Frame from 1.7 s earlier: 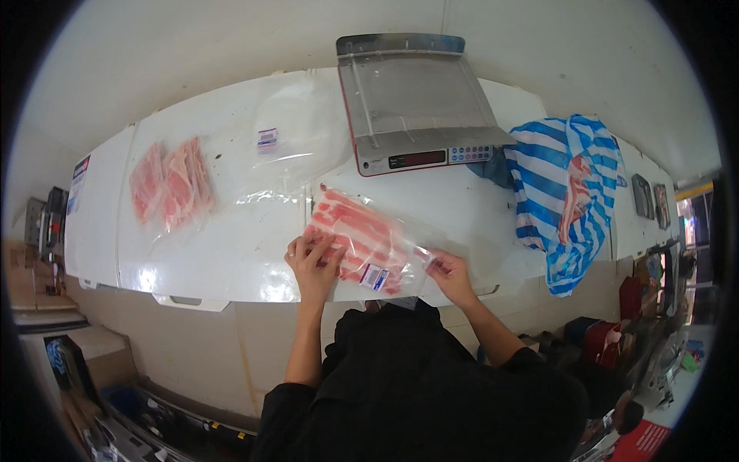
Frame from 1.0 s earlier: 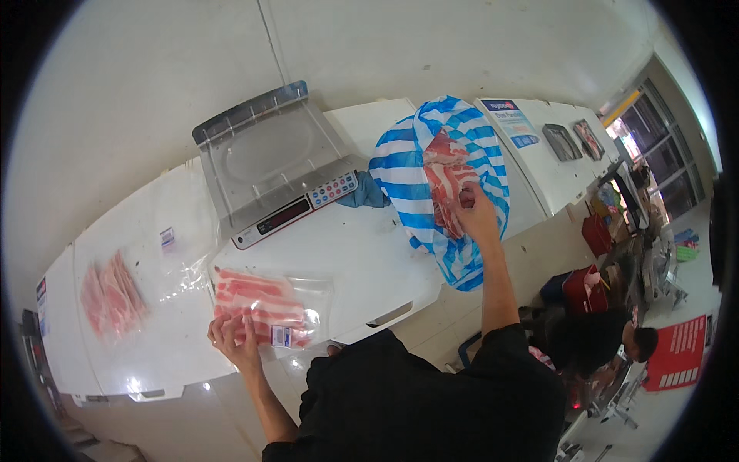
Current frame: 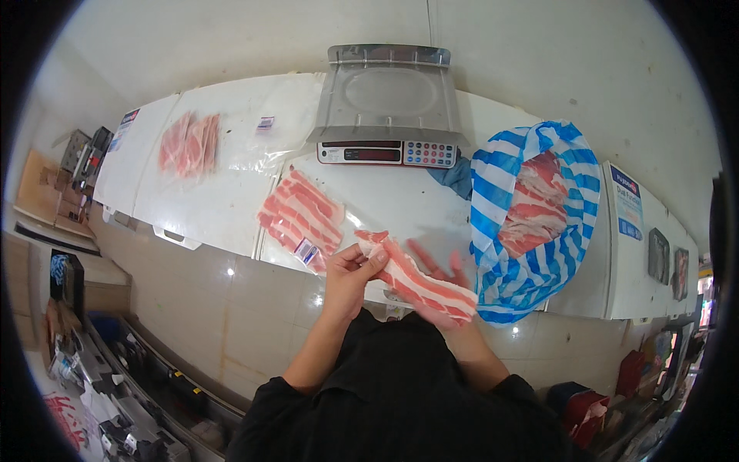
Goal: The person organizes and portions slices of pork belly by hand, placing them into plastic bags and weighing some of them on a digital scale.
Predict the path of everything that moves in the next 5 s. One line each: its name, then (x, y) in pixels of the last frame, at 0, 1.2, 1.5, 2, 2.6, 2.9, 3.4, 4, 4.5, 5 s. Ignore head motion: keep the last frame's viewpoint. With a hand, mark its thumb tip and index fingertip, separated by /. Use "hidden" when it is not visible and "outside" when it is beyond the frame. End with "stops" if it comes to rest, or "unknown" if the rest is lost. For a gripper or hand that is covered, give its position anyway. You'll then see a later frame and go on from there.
clear plastic bag of pork belly slices: (306, 222) (306, 222) (306, 222) (302, 214) (304, 216) (302, 215) (315, 225) (318, 226) (313, 221) (276, 216)
pork belly slice: (416, 280) (415, 269) (415, 280) (382, 277) (363, 260) (325, 218) (330, 210) hidden hidden hidden
left hand: (384, 253)/(387, 243) (384, 240)/(383, 235) (359, 248)/(354, 244) (346, 262)/(338, 259) (347, 268)/(342, 267) (343, 266)/(341, 265) (305, 219)/(309, 206) (312, 278)/(313, 281) (325, 275)/(326, 293) (351, 218)/(340, 215)
right hand: (460, 249)/(406, 244) (455, 274)/(408, 251) (449, 281)/(413, 262) (402, 275)/(377, 262) (384, 260)/(365, 253) (344, 222)/(327, 217) (361, 225)/(343, 219) (392, 267)/(389, 256) (300, 241)/(294, 219) (341, 199)/(311, 191)

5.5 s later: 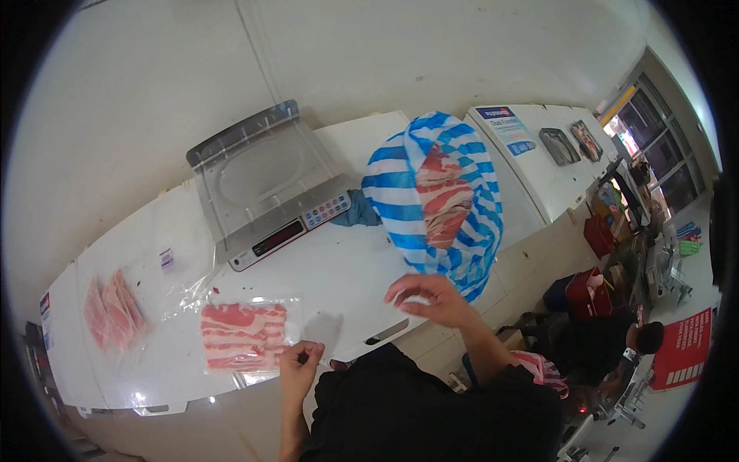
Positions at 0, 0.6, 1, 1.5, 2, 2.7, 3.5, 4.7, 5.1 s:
blue and white striped plastic bag: (436, 200) (436, 200) (436, 200) (436, 200) (436, 200) (439, 210) (442, 209) (442, 217) (442, 217)
left hand: (322, 345)/(321, 350) (363, 334)/(360, 340) (363, 333)/(359, 337) (370, 331)/(366, 335) (369, 333)/(365, 337) (372, 333)/(368, 336) (444, 288)/(454, 260) (421, 263)/(417, 254) (367, 327)/(362, 322)
right hand: (404, 304)/(393, 293) (437, 170)/(429, 160) (430, 162)/(420, 156) (428, 163)/(414, 152) (449, 146)/(440, 138) (460, 133)/(453, 132) (472, 270)/(472, 268) (443, 199)/(435, 183) (445, 210)/(432, 193)

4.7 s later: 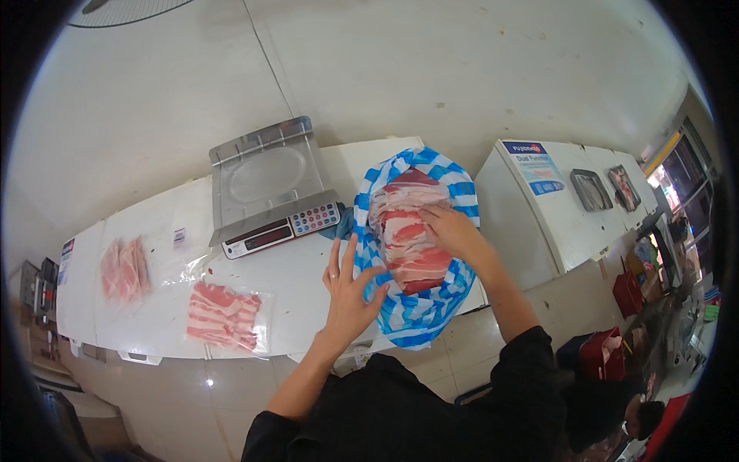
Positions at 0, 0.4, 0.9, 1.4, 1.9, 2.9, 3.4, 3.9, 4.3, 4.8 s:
pork belly slice: hidden hidden hidden hidden hidden hidden hidden (408, 218) (419, 199) (354, 254)
left hand: (383, 288)/(380, 278) (325, 337)/(321, 332) (320, 348)/(317, 341) (323, 346)/(321, 339) (328, 347)/(325, 340) (323, 348)/(321, 340) (328, 346)/(326, 339) (331, 347)/(330, 340) (324, 350)/(322, 344) (323, 316)/(329, 299)
right hand: (427, 228)/(422, 211) (429, 240)/(419, 221) (430, 229)/(421, 219) (426, 230)/(418, 220) (427, 233)/(410, 220) (425, 233)/(412, 218) (421, 224)/(416, 215) (421, 218)/(409, 209) (445, 194)/(438, 185) (359, 234)/(354, 229)

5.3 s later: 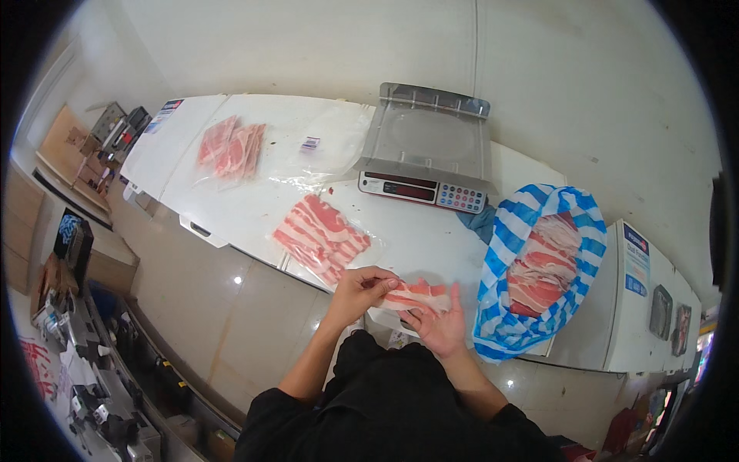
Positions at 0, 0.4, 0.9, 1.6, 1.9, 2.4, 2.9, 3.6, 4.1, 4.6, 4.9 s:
clear plastic bag of pork belly slices: (324, 240) (324, 240) (323, 238) (313, 230) (324, 239) (323, 240) (320, 238) (341, 181) (468, 156) stops
pork belly slice: (413, 298) (408, 285) (395, 289) (321, 232) hidden hidden hidden hidden hidden hidden hidden
left hand: (392, 282)/(394, 280) (370, 271)/(364, 261) (359, 274)/(354, 272) (345, 260)/(342, 255) (315, 236)/(317, 229) (263, 222)/(265, 223) (269, 224)/(269, 224) (262, 226)/(268, 226) (262, 220)/(267, 222) (290, 232)/(290, 230) (312, 240)/(310, 238)
right hand: (452, 286)/(424, 281) (434, 296)/(411, 279) (411, 301)/(400, 285) (328, 228)/(315, 220) (337, 249)/(337, 236) (345, 272)/(338, 247) (318, 255)/(307, 232) (344, 192)/(337, 174) (464, 170)/(465, 168) (543, 273)/(551, 243) (531, 275)/(535, 240)

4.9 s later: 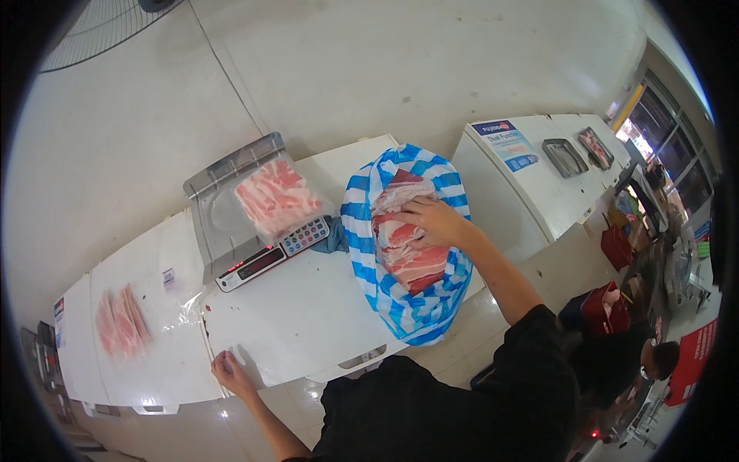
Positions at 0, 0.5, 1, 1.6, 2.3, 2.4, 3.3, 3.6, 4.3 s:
right hand: (414, 245)/(394, 216) (414, 241)/(397, 214) (411, 237)/(394, 210) (417, 236)/(391, 212) (431, 233)/(405, 216) (432, 232)/(405, 215) (424, 227)/(406, 212) (422, 228)/(403, 214) (409, 221)/(391, 212)

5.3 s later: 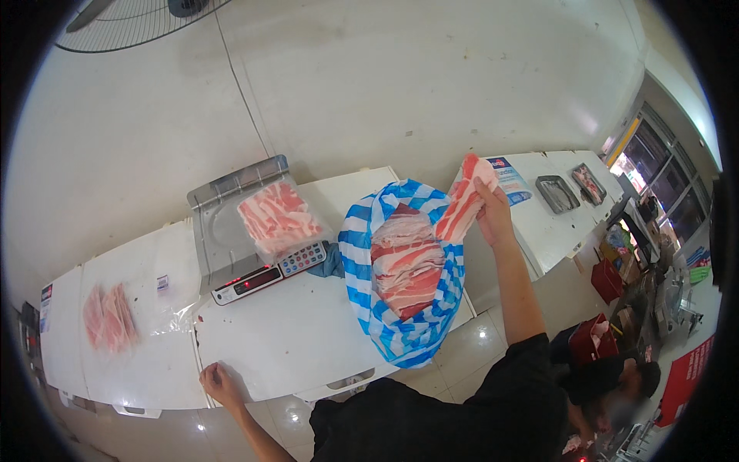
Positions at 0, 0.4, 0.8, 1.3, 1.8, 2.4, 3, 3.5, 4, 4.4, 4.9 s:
pork belly slice: (464, 199) (273, 235) (225, 239) (225, 239) (225, 239) (225, 239) (225, 239) (225, 239) (225, 239) (225, 239) hidden
pork belly slice: hidden hidden hidden hidden hidden hidden hidden (401, 239) (458, 204) (273, 213) (223, 241)
right hand: (475, 181)/(464, 176) (266, 204)/(263, 206) (235, 206)/(234, 192) (423, 210)/(417, 200) (403, 273)/(397, 251) (399, 272)/(386, 252) (398, 262)/(387, 250) (414, 240)/(411, 229) (474, 183)/(469, 173) (258, 179)/(253, 176) (234, 203)/(230, 193)

